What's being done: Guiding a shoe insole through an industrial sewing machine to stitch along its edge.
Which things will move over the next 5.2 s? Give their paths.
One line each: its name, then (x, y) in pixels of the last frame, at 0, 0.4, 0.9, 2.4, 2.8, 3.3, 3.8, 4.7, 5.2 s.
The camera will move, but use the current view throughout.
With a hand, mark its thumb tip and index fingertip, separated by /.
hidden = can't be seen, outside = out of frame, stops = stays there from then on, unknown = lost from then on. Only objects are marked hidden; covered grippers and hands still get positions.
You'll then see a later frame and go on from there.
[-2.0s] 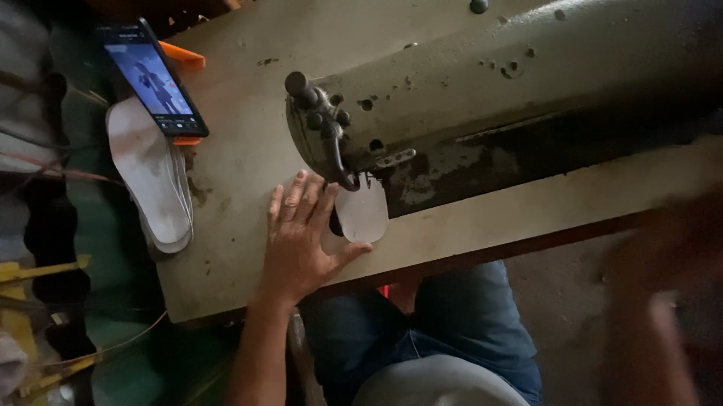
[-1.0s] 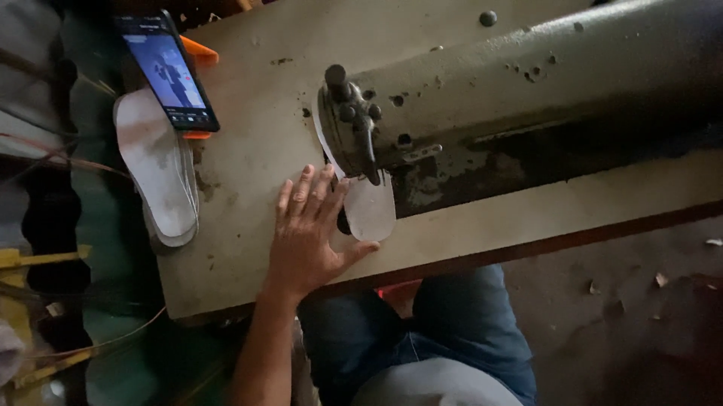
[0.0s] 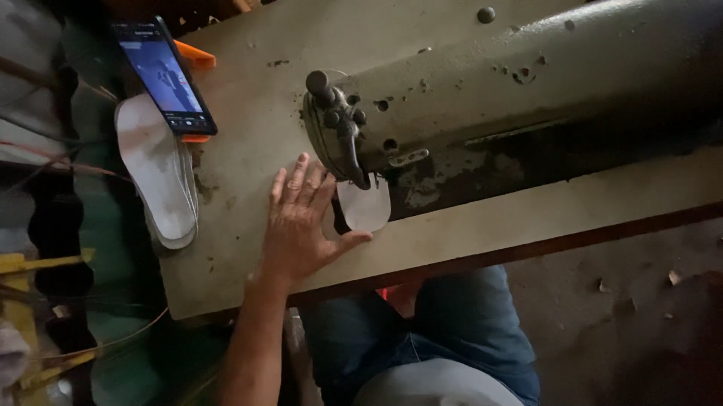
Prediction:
white shoe insole: (363, 201) (363, 197) (361, 192) (325, 225) (369, 246) (381, 239) (380, 229) (380, 223) (379, 220)
left hand: (369, 237)/(337, 175) (369, 230)/(330, 156) (362, 220)/(335, 163) (361, 300)/(338, 254) (397, 324)/(366, 278) (396, 305)/(384, 268) (390, 299)/(371, 243) (387, 282)/(368, 218) (379, 270)/(364, 207)
right hand: (643, 252)/(666, 224) (470, 235)/(484, 194) (385, 231)/(395, 192) (384, 217)/(400, 184) (400, 209)/(403, 189) stops

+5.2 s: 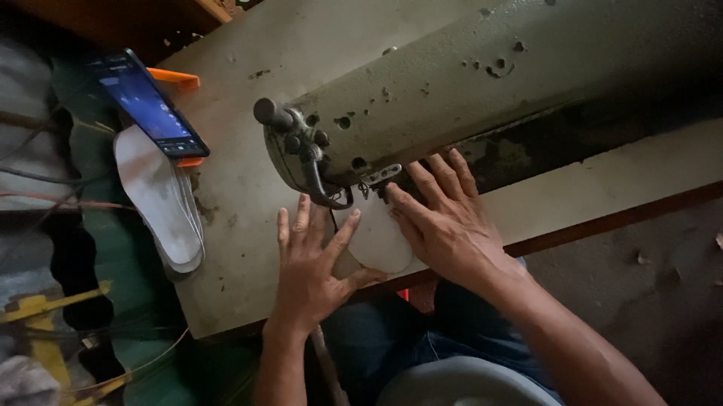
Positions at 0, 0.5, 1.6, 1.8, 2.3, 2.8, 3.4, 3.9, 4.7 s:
white shoe insole: (375, 226) (370, 221) (360, 213) (359, 211) (357, 208) (360, 203) (360, 198) (359, 193) (330, 237)
left hand: (382, 276)/(359, 213) (375, 268)/(352, 203) (365, 248)/(328, 184) (363, 246)/(332, 170) (360, 237)/(322, 160) (357, 229)/(321, 163) (360, 220)/(307, 136) (356, 214)/(314, 134) (399, 324)/(371, 265)
right hand: (397, 214)/(392, 190) (394, 218)/(391, 188) (387, 224)/(388, 185) (387, 228)/(388, 185) (383, 230)/(390, 183) (379, 221)/(392, 184) (380, 210)/(390, 178) (378, 202)/(393, 175) (391, 201)/(394, 171)

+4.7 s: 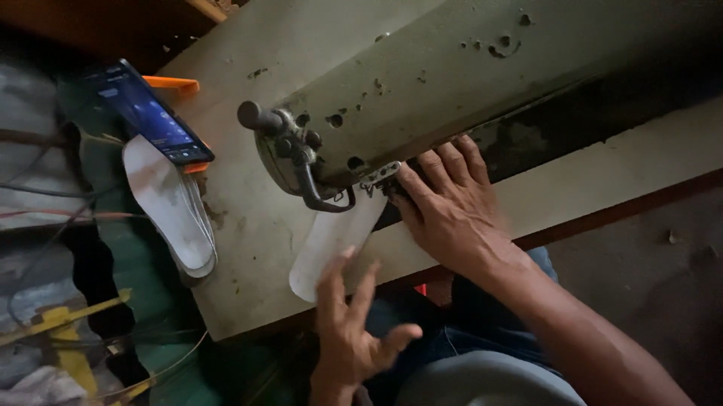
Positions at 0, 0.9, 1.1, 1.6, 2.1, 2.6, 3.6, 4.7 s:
white shoe insole: (337, 237) (383, 237) (386, 230) (385, 225) (382, 222) (380, 219) (371, 207) (355, 192)
left hand: (411, 323)/(381, 263) (408, 308)/(387, 276) (414, 299)/(392, 264) (404, 287)/(380, 248) (396, 275)/(367, 229) (392, 263)/(360, 214) (390, 240)/(345, 192) (347, 206)/(326, 164)
right hand: (397, 196)/(399, 165) (404, 189)/(400, 170) (406, 189)/(401, 169) (406, 187)/(403, 172) (406, 194)/(401, 173) (405, 196)/(400, 172) (399, 201)/(397, 179) (381, 217)/(393, 182)

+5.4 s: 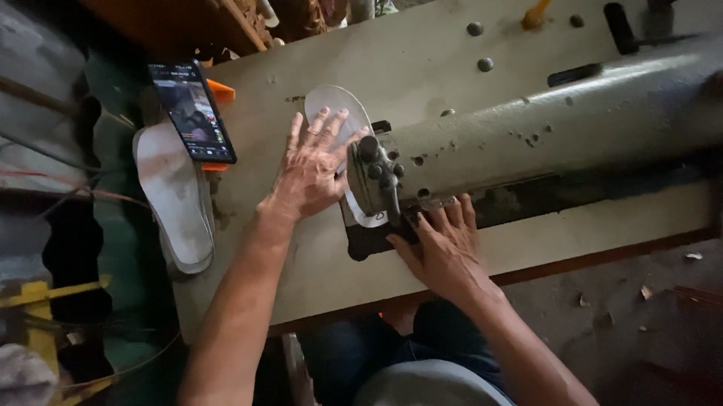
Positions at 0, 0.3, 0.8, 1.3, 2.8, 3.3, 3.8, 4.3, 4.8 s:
white shoe insole: (342, 141) (324, 151) (311, 183) (359, 268) (382, 255) (379, 248) (379, 243) (373, 236) (370, 228)
left hand: (346, 170)/(363, 133) (345, 167)/(342, 131) (339, 213)/(316, 176) (386, 310)/(363, 274) (397, 331)/(377, 276) (390, 314)/(368, 257) (382, 301)/(363, 243) (370, 289)/(357, 229) (367, 277)/(354, 217)
right hand: (389, 239)/(407, 213) (394, 242)/(411, 220) (398, 240)/(411, 217) (407, 230)/(421, 223) unknown

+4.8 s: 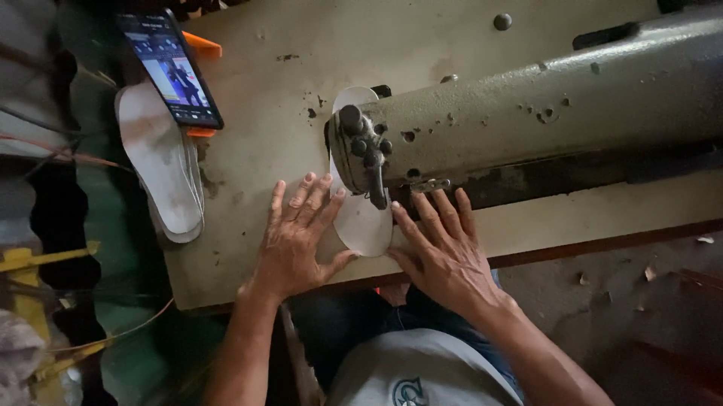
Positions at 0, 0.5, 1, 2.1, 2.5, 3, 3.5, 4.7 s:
white shoe insole: (361, 203) (357, 199) (354, 179) (326, 111) (293, 126) (289, 182) (359, 243) (382, 237)
left hand: (357, 254)/(344, 191) (354, 239)/(342, 179) (353, 229)/(338, 167) (368, 211)/(331, 149) (360, 210)/(321, 157) (350, 226)/(326, 197) (385, 295)/(368, 249) (400, 298)/(369, 234)
right hand: (389, 253)/(392, 207) (385, 247)/(390, 202) (383, 243)/(390, 198) (382, 238)/(396, 199) (382, 238)/(397, 197) (385, 236)/(399, 203) (394, 233)/(405, 200) (408, 219)/(410, 206)

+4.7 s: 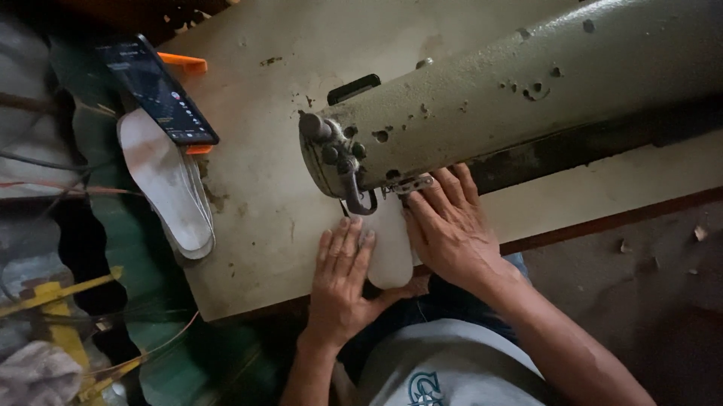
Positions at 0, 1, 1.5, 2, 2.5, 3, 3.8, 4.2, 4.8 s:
white shoe insole: (385, 235) (378, 226) (375, 217) (372, 210) (330, 96) (319, 98) (292, 196) (355, 240) (388, 238)
left hand: (412, 294)/(372, 233) (402, 267)/(361, 195) (400, 253)/(360, 187) (400, 239)/(355, 167) (398, 227)/(351, 150) (343, 178)/(328, 137) (348, 240)/(324, 201) (407, 310)/(384, 266) (398, 298)/(392, 267)
right hand: (409, 213)/(410, 199) (402, 213)/(407, 201) (400, 215)/(402, 197) (400, 214)/(404, 197) (395, 220)/(403, 199) (394, 221)/(409, 203) (395, 219)/(406, 190) (394, 217)/(409, 195) (412, 208)/(413, 198)

